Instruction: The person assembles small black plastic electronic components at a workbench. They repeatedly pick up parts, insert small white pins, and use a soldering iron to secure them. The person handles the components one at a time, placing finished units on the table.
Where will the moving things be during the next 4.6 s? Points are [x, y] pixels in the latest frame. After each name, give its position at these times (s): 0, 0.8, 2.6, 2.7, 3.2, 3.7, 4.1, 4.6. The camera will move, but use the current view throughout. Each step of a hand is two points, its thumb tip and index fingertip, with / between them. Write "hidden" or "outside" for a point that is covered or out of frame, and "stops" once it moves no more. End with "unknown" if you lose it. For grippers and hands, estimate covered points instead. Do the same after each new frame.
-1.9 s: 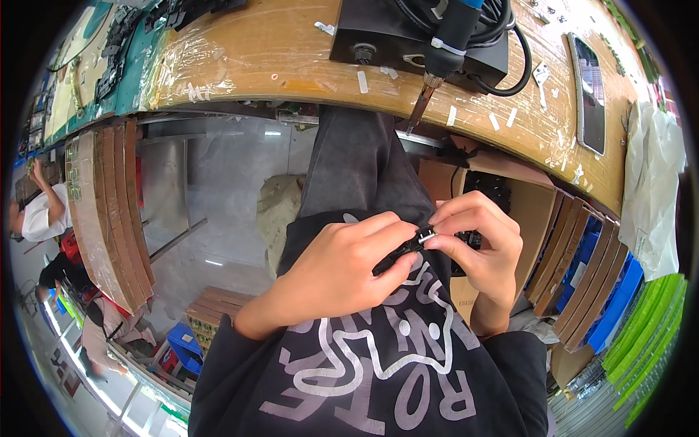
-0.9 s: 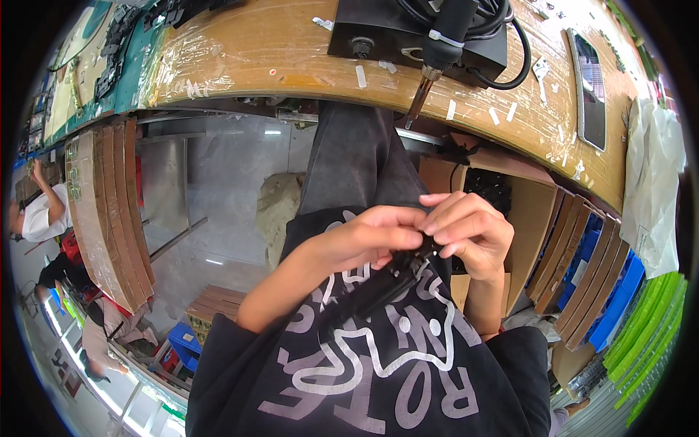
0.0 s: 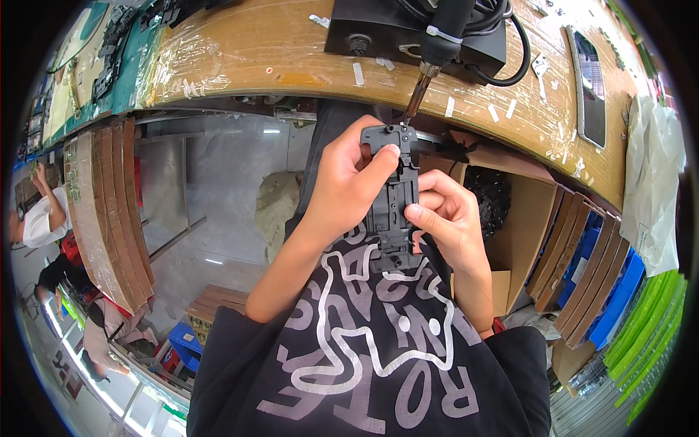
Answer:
black plastic chassis: [393, 199] [392, 199] [388, 186] [389, 190] [393, 194] [396, 196] [401, 193] [406, 190]
left hand: [395, 148]/[393, 148] [396, 147]/[393, 144] [387, 129]/[385, 126] [387, 136]/[385, 133] [392, 140]/[390, 137] [402, 149]/[402, 140] [412, 156]/[413, 135] [419, 151]/[419, 132]
right hand: [409, 208]/[407, 194] [411, 207]/[406, 194] [406, 188]/[402, 179] [405, 191]/[402, 182] [411, 197]/[405, 187] [415, 199]/[409, 188] [421, 196]/[414, 182] [430, 191]/[421, 180]

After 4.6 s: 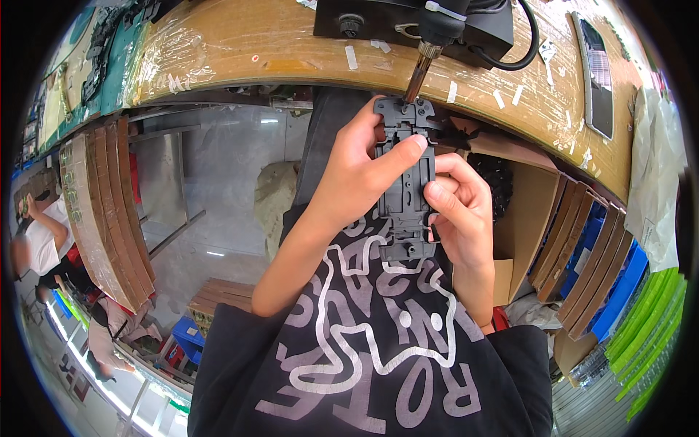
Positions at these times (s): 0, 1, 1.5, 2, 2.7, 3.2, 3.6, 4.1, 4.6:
black plastic chassis: [406, 181] [408, 194] [399, 187] [496, 185] hidden hidden hidden hidden hidden
black plastic chassis: hidden hidden hidden hidden outside [118, 7] [90, 84] [325, 213] [394, 209]
left hand: [419, 140]/[419, 119] [424, 157]/[418, 133] [414, 148]/[408, 129] [222, 90]/[220, 92] outside [117, 23]/[95, 22] [51, 150]/[56, 97] [285, 179]/[342, 170] [404, 224]/[402, 192]
right hand: [431, 183]/[421, 170] [430, 200]/[421, 184] [422, 190]/[413, 177] [505, 185]/[505, 188] [632, 163]/[639, 155] [596, 8]/[594, 2] unknown

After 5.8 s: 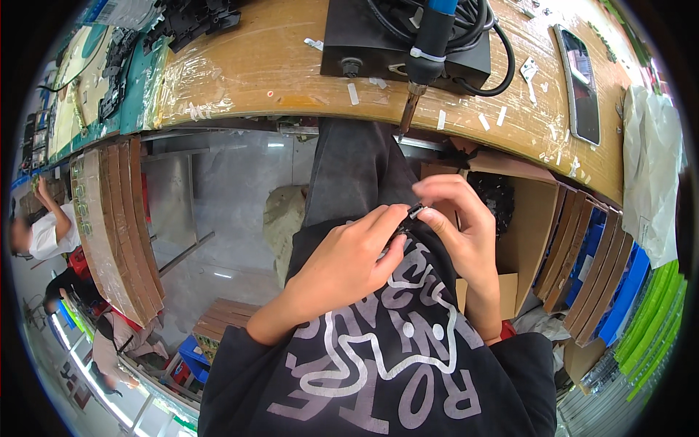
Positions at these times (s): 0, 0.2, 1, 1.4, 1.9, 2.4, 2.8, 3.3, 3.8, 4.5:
black plastic chassis: [402, 227] [394, 268] [360, 241] [358, 240] [359, 238] [359, 236] stops
small silver-white pin: [416, 212] [427, 228] [397, 181] [395, 180] [395, 177] [394, 177] stops
left hand: [403, 240]/[403, 212] [409, 233]/[416, 223] [380, 199]/[388, 192] [380, 198]/[385, 191] [379, 195]/[383, 190] [378, 193]/[382, 188] [376, 192]/[381, 188] [376, 190]/[382, 186] [374, 185]/[378, 188] [374, 183]/[378, 186]
right hand: [421, 213]/[424, 204] [432, 228]/[432, 220] [426, 237]/[467, 174] [430, 249]/[477, 223] [436, 263]/[475, 294] [440, 296]/[489, 336] [462, 298]/[484, 350] [465, 301]/[479, 348] [450, 304]/[479, 342] [431, 301]/[478, 333]

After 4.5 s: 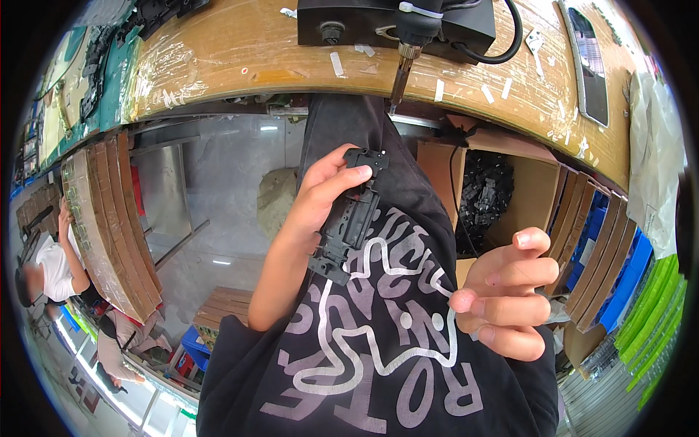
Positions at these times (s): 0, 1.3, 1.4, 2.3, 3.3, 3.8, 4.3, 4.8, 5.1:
black plastic chassis: [348, 217] [348, 214] [347, 214] [365, 197] [383, 191] [381, 186] [383, 182] stops
small silver-white pin: [383, 153] [381, 152] [381, 152] [376, 127] [391, 111] [390, 108] [390, 102] stops
left hand: [366, 163]/[370, 167] [365, 162]/[370, 162] [365, 161]/[370, 162] [371, 151]/[367, 142] [385, 138]/[381, 128] [380, 135]/[377, 123] unknown
right hand: [432, 298]/[483, 334] [549, 296]/[524, 295] [548, 294]/[525, 295] [437, 184]/[438, 156] [399, 201]/[399, 181] [396, 196]/[396, 178] [398, 190]/[396, 173] stops

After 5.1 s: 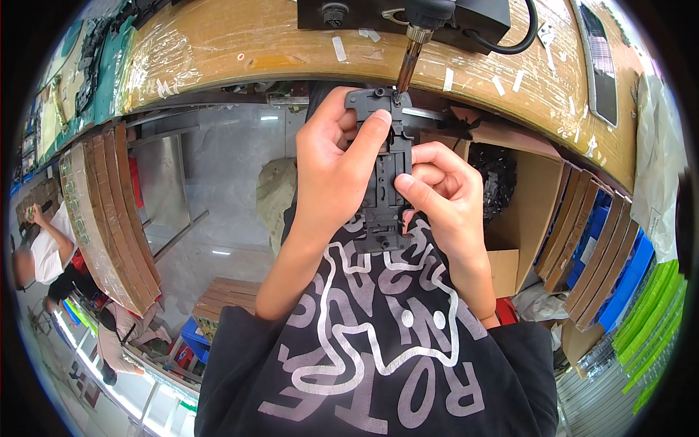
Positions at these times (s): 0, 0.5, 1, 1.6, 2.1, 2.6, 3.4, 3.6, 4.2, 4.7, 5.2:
black plastic chassis: [384, 173] [385, 172] [387, 183] [387, 181] [385, 173] [388, 178] [387, 186] [393, 185] hidden hidden hidden
small silver-white pin: [394, 87] [395, 87] [397, 100] [398, 96] [394, 89] [398, 97] [394, 105] hidden hidden hidden hidden
left hand: [384, 114]/[384, 104] [383, 114]/[383, 104] [388, 128]/[384, 118] [387, 125]/[384, 114] [384, 118]/[381, 105] [387, 126]/[384, 115] [387, 130]/[389, 124] [392, 140]/[398, 130] [154, 17]/[146, 8] unknown
right hand: [400, 178]/[398, 164] [400, 180]/[399, 163] [404, 192]/[402, 175] [402, 190]/[402, 173] [401, 179]/[398, 164] [404, 187]/[401, 170] [404, 190]/[402, 174] [405, 192]/[405, 177] [505, 199]/[505, 201] [631, 195]/[635, 199] unknown

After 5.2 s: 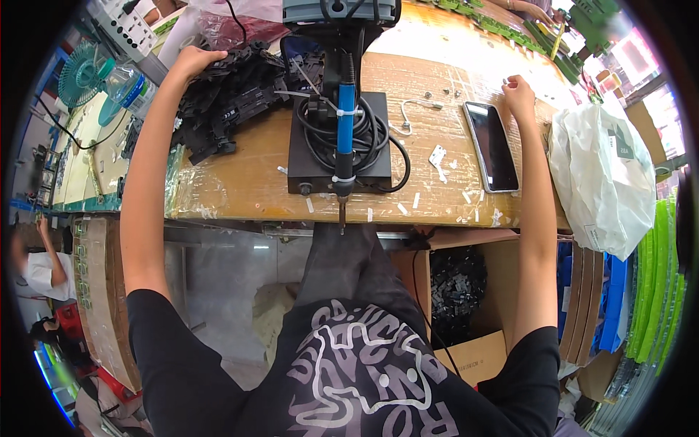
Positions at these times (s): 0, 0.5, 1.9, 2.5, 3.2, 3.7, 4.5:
black plastic chassis: [214, 60] [166, 84] [307, 285] [313, 294] [333, 316] [343, 314] [343, 284]
small silver-white pin: hidden hidden [372, 272] [374, 271] [380, 281] [360, 269] [344, 236]
left hand: [225, 53]/[214, 64] [147, 81]/[161, 77] [317, 305]/[287, 265] [327, 311]/[302, 298] [354, 325]/[325, 300] [348, 283]/[353, 275] [342, 256]/[340, 251]
right hand: [504, 85]/[509, 79] [504, 82]/[506, 81] [374, 279]/[384, 267] [375, 276]/[386, 269] [387, 284]/[383, 273] [368, 281]/[366, 269] [356, 290]/[355, 276]

